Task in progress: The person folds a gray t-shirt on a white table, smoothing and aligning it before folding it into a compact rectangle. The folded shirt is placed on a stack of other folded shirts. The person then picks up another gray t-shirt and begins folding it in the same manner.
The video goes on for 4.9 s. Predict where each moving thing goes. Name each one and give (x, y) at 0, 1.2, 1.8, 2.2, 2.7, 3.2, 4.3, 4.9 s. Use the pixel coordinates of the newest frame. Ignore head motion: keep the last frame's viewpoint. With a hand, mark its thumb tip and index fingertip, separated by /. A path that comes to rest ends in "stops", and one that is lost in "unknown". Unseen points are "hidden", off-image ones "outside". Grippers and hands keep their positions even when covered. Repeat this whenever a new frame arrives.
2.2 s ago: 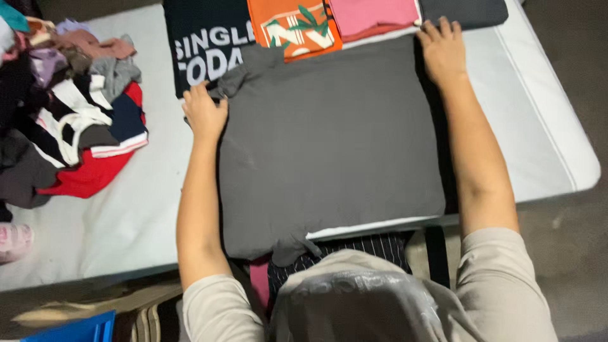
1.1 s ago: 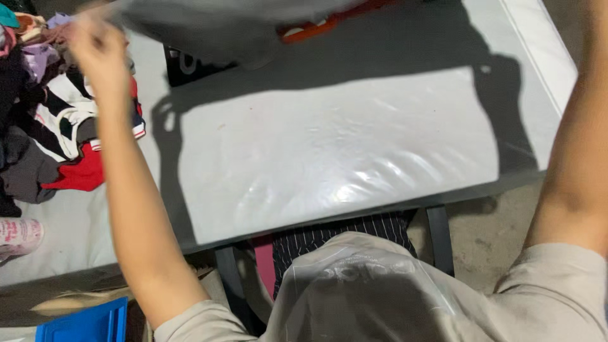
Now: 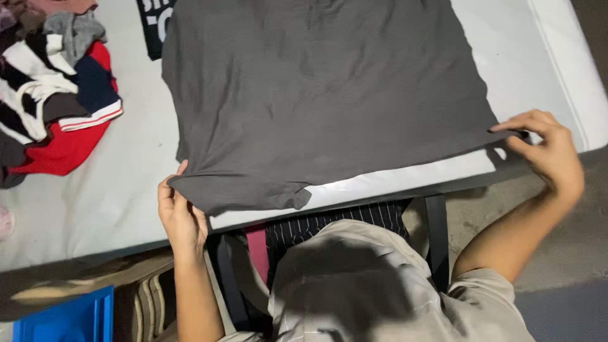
gray t-shirt: (323, 90) (327, 95) (338, 104) (339, 106) (339, 106) (339, 106) (339, 106) (336, 110)
left hand: (180, 180)/(181, 174) (264, 229)/(237, 223) (244, 234)/(251, 246) (218, 245)/(235, 267) (299, 64)/(298, 45) (261, 76)/(241, 51) (255, 57)/(238, 33) (185, 49)/(177, 47)
right hand: (512, 145)/(505, 132) (519, 160)/(521, 150) (523, 162)/(528, 153) (563, 152)/(557, 146) (330, 65)/(329, 36) (386, 38)/(399, 11) (390, 12)/outside outside

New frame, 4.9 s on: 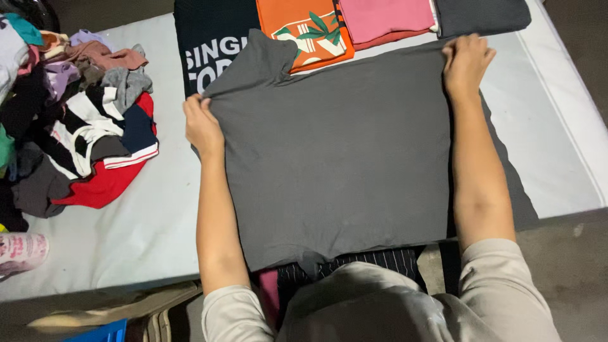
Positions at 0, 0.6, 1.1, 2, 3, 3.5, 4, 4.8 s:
gray t-shirt: (342, 157) (346, 152) (344, 144) stops
left hand: (208, 100)/(202, 99) (202, 90)/(192, 87) (335, 133)/(330, 107) (331, 176)/(316, 144) (310, 185)/(281, 139) (333, 171)/(310, 120) (256, 170)/(215, 136) (293, 172)/(238, 159)
right hand: (450, 49)/(451, 49) (448, 40)/(451, 38) (330, 139)/(332, 110) (347, 179)/(351, 146) (376, 175)/(386, 126) (339, 180)/(333, 130) (409, 142)/(423, 93) (297, 183)/(266, 139)

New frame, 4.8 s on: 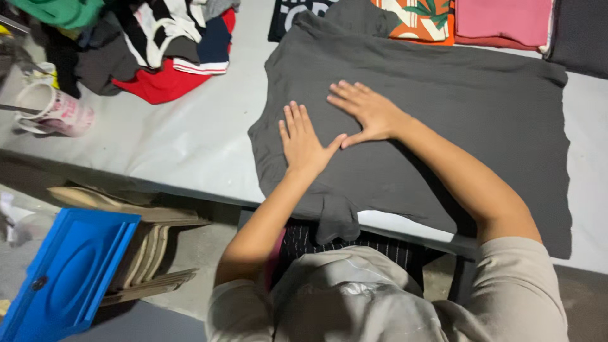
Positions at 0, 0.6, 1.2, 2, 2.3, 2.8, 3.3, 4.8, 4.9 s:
left hand: (345, 137)/(297, 105) (315, 165)/(267, 131) (394, 129)/(388, 63) (339, 83)/(315, 43) (348, 81)/(322, 43) (430, 187)/(471, 129) (420, 130)/(410, 71) (362, 99)/(348, 62) (353, 107)/(339, 70)
right hand: (345, 149)/(332, 96) (422, 102)/(440, 56) (372, 130)/(384, 73) (462, 97)/(510, 76) (476, 116)/(532, 94) (436, 184)/(473, 137) (501, 165)/(545, 150) (433, 115)/(459, 82) (441, 124)/(467, 92)

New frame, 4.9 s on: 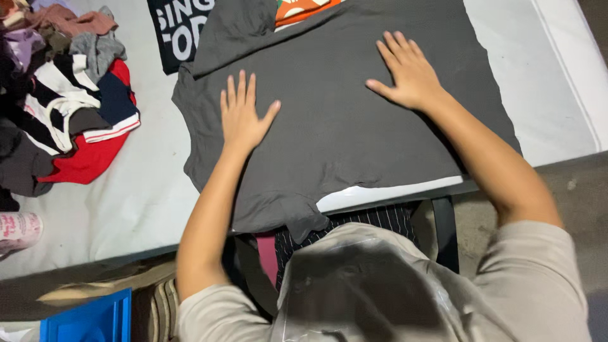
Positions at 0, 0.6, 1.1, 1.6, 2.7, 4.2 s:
gray t-shirt: (335, 105) (335, 105) (336, 89) (332, 69) (328, 61) (320, 70)
left hand: (279, 105)/(251, 75) (263, 222)/(241, 179) (258, 207)/(263, 201) (209, 105)/(213, 103) (184, 95)/(177, 110) (321, 109)/(322, 90)
right hand: (368, 84)/(381, 42) (465, 142)/(476, 112) (509, 134)/(504, 120) (503, 20)/(493, 25) (485, 10)/(490, 12) (346, 103)/(334, 83)

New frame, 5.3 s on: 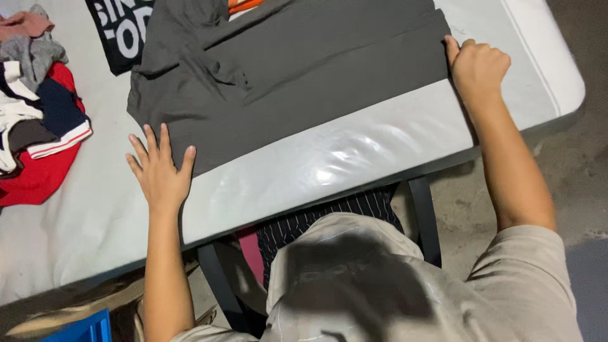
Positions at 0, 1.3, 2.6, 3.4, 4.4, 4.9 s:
gray t-shirt: (285, 72) (305, 51) (294, 50) (293, 53) (285, 47) (285, 50)
left hand: (194, 148)/(163, 125) (226, 126)/(194, 109) (205, 41)/(190, 38) (176, 32)/(171, 34) (195, 135)/(195, 129) (226, 94)/(219, 78)
right hand: (451, 46)/(470, 62) (228, 31)/(240, 19) (257, 25)/(264, 22) (251, 50)/(254, 39) (272, 106)/(271, 94) (269, 93)/(262, 91)

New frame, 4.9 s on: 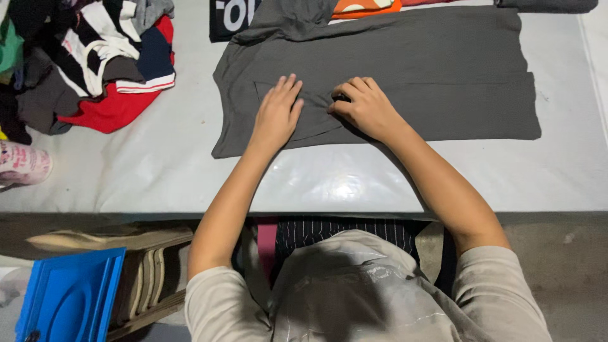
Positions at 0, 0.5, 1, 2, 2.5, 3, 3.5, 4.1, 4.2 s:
gray t-shirt: (371, 81) (373, 84) (372, 85) (364, 84) (369, 100) (367, 123) stops
left hand: (298, 100)/(296, 84) (296, 105)/(283, 80) (313, 123)/(310, 94) (221, 158)/(219, 150) (213, 178)/(211, 174) (241, 150)/(241, 135) (348, 85)/(355, 67) (281, 91)/(274, 60) (252, 86)/(242, 59)
right hand: (338, 113)/(333, 109) (336, 102)/(333, 92) (327, 135)/(321, 102) (518, 140)/(525, 135) (536, 164)/(545, 164) (509, 135)/(508, 121) (366, 91)/(365, 68) (478, 77)/(502, 50) (481, 75)/(506, 47)

